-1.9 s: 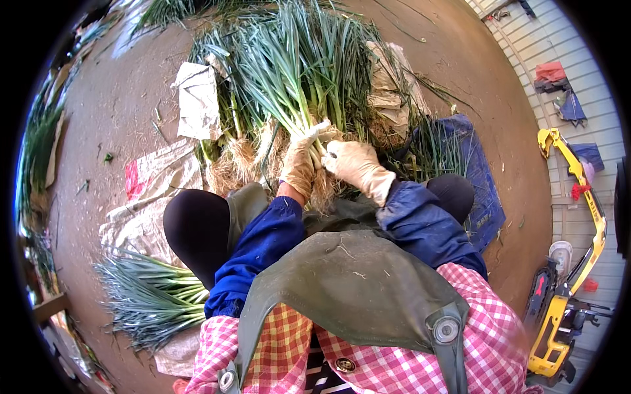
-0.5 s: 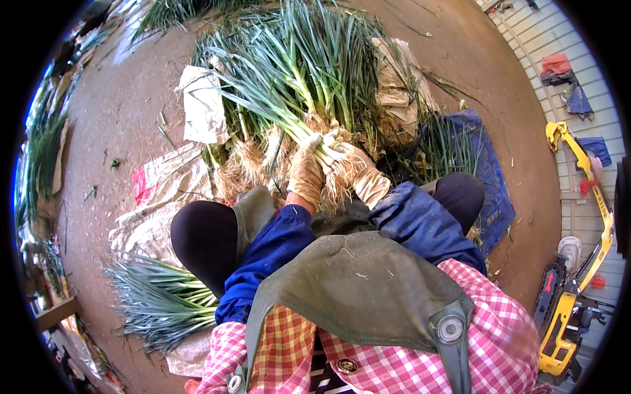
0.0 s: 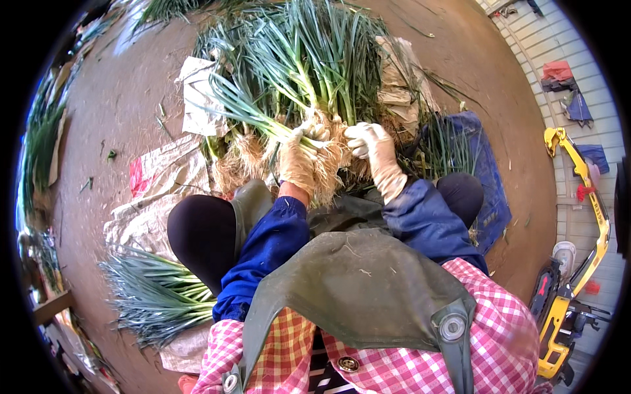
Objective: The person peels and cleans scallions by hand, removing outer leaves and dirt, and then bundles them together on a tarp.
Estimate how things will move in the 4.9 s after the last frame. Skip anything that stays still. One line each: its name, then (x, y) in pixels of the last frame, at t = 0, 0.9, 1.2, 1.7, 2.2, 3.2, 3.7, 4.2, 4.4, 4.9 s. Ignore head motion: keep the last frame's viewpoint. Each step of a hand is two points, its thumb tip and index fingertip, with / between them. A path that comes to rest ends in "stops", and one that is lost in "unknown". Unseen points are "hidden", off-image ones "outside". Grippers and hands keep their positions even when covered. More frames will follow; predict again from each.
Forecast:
bunch of scallions: (276, 129) (278, 122) (280, 128) (287, 120) (280, 121) (304, 147) (299, 150) (305, 148) (302, 147) (284, 139)
scallion with long roots: hidden (308, 77) (334, 67) (332, 82) (341, 83) (355, 106) (351, 95) stops
thin scallion: hidden hidden hidden hidden hidden hidden hidden (329, 102) (333, 105) (347, 128)
left hand: (303, 126)/(311, 123) (308, 127)/(312, 120) (311, 132)/(315, 127) (317, 123)/(324, 129) (310, 127)/(314, 119) (326, 164)/(333, 160) (324, 163)/(329, 161) (332, 165)/(336, 166) (326, 165)/(333, 162) (309, 152)/(316, 145)
right hand: (360, 129)/(355, 131) (315, 92)/(320, 89) (341, 89)/(342, 92) (333, 109)/(334, 111) (329, 104)/(330, 99) (352, 121)/(335, 128) (309, 116)/(308, 117) (317, 111)/(317, 110) (317, 114)/(318, 114) (339, 126)/(329, 131)

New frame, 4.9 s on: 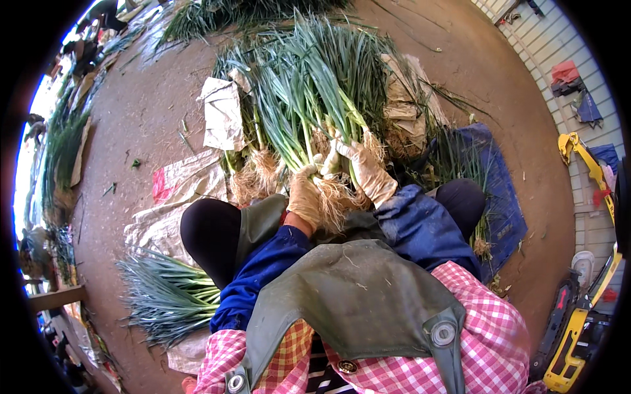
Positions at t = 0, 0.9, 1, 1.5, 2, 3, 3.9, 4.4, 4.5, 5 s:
bunch of scallions: (294, 153) (297, 149) (302, 150) (302, 155) (304, 151) (297, 147) (297, 139) (296, 150) (296, 149) (293, 157)
thin scallion: (347, 140) (401, 121) (394, 123) (445, 111) hidden hidden hidden hidden hidden hidden
left hand: (316, 164)/(323, 158) (314, 162)/(322, 156) (320, 162)/(327, 156) (325, 164)/(330, 160) (326, 161)/(331, 158) (311, 163)/(320, 164) (301, 160)/(312, 161) (301, 168)/(314, 167) (304, 167)/(319, 167) (309, 166)/(316, 168)
right hand: (339, 138)/(331, 143) (386, 124)/(383, 128) (380, 123)/(375, 128) (441, 120)/(440, 127) (373, 135)/(377, 138) (315, 153)/(319, 146) (313, 143)/(308, 135) (309, 162)/(304, 164) (307, 164)/(304, 168) (318, 177)/(318, 173)

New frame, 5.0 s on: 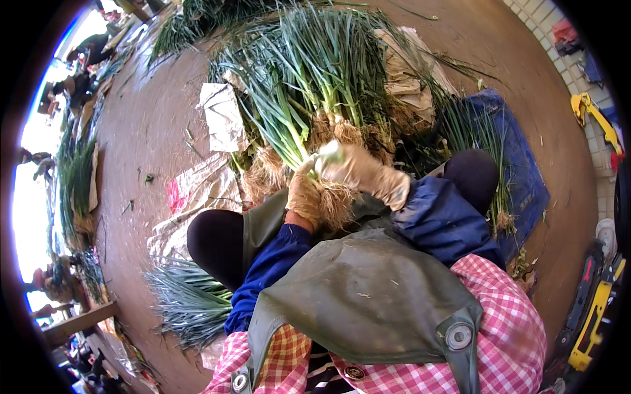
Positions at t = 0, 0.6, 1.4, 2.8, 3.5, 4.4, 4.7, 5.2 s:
bunch of scallions: (294, 151) (295, 149) (292, 147) (299, 148) (298, 145) (295, 143) (299, 147) (305, 145)
long scallion leaf: hidden (292, 118) (450, 109) hidden hidden hidden hidden hidden
thick scallion: hidden hidden hidden hidden hidden (343, 63) (326, 121) (327, 118)
left hand: (311, 158)/(319, 159) (320, 160)/(326, 160) (312, 149)/(322, 153) (302, 144)/(326, 148) (319, 150)/(330, 152) (319, 149)/(324, 146) (322, 153)/(331, 154) (325, 154)/(332, 157)
right hand: (318, 169)/(319, 165) (296, 144)/(297, 132) (500, 142)/(509, 134) (333, 168)/(325, 167) (334, 158)/(326, 156) (371, 81)/(364, 82) (333, 161)/(340, 154) (327, 132)/(330, 139)

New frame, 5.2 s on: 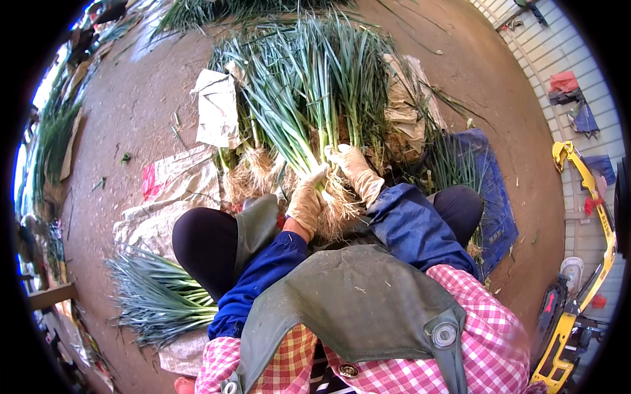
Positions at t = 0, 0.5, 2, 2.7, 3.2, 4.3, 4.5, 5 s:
left hand: (320, 168)/(326, 173) (327, 174)/(327, 171) (322, 169)/(326, 169) (329, 176)/(329, 178) (323, 170)/(322, 165) (325, 173)/(325, 170) (318, 172)/(319, 169) (297, 162)/(318, 161)
right hand: (325, 147)/(326, 154) (330, 152)/(337, 152) (328, 157)/(334, 158) (308, 141)/(318, 142) (331, 128)/(323, 134) (323, 167)/(323, 169) (392, 143)/(385, 144) (343, 151)/(337, 154)

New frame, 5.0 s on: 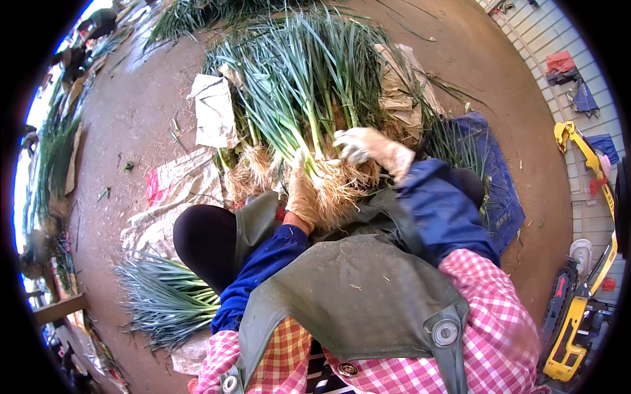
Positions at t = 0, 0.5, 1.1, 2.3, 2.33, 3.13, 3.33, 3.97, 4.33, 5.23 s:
bunch of scallions: (298, 146) (305, 149) (303, 151) (304, 147) (305, 145) (313, 147) (298, 145) (298, 147) (306, 149) (305, 156)
long scallion leaf: hidden hidden hidden hidden hidden (292, 161) (318, 197) hidden hidden hidden
left hand: (298, 154)/(319, 152) (324, 157)/(328, 161) (321, 163)/(329, 157) (320, 154)/(330, 151) (321, 153)/(330, 150) (331, 157)/(336, 155) (321, 157)/(324, 154) (314, 154)/(315, 153) (329, 155)/(330, 156) (330, 166)/(335, 159)
right hand: (342, 140)/(337, 143) (327, 179)/(335, 173) (362, 201)/(366, 197) (340, 121)/(334, 132) (340, 122)/(335, 133) (356, 181)/(360, 195) (367, 217)/(370, 225) (357, 197)/(365, 186) (337, 183)/(340, 181) (304, 53)/(308, 62)

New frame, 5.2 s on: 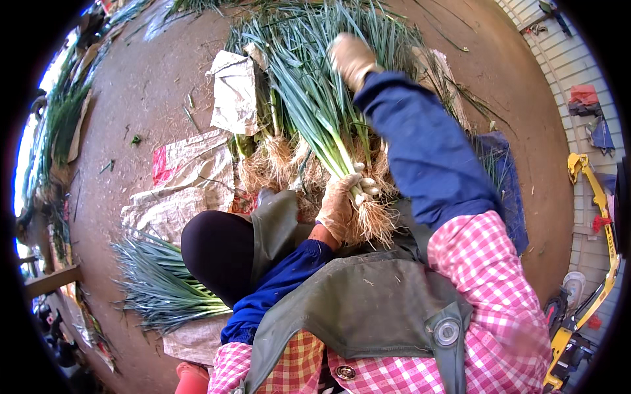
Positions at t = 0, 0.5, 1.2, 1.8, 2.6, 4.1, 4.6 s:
bunch of scallions: (336, 158) (315, 129) (332, 147) (333, 145) (335, 146) (343, 149) (334, 143)
green scallion: hidden hidden hidden hidden hidden (371, 104) (392, 137)
left hand: (363, 174)/(367, 166) (332, 147)/(344, 132) (356, 165)/(360, 161) (350, 165)/(356, 166) (350, 166)/(353, 166) (362, 168)/(366, 164) (349, 163)/(356, 158)
right hand: (348, 45)/(351, 55) (391, 120)/(391, 127) (350, 130)/(353, 133) (359, 145)/(363, 146) (360, 191)/(355, 197) (351, 125)/(353, 120) (390, 155)/(383, 154)

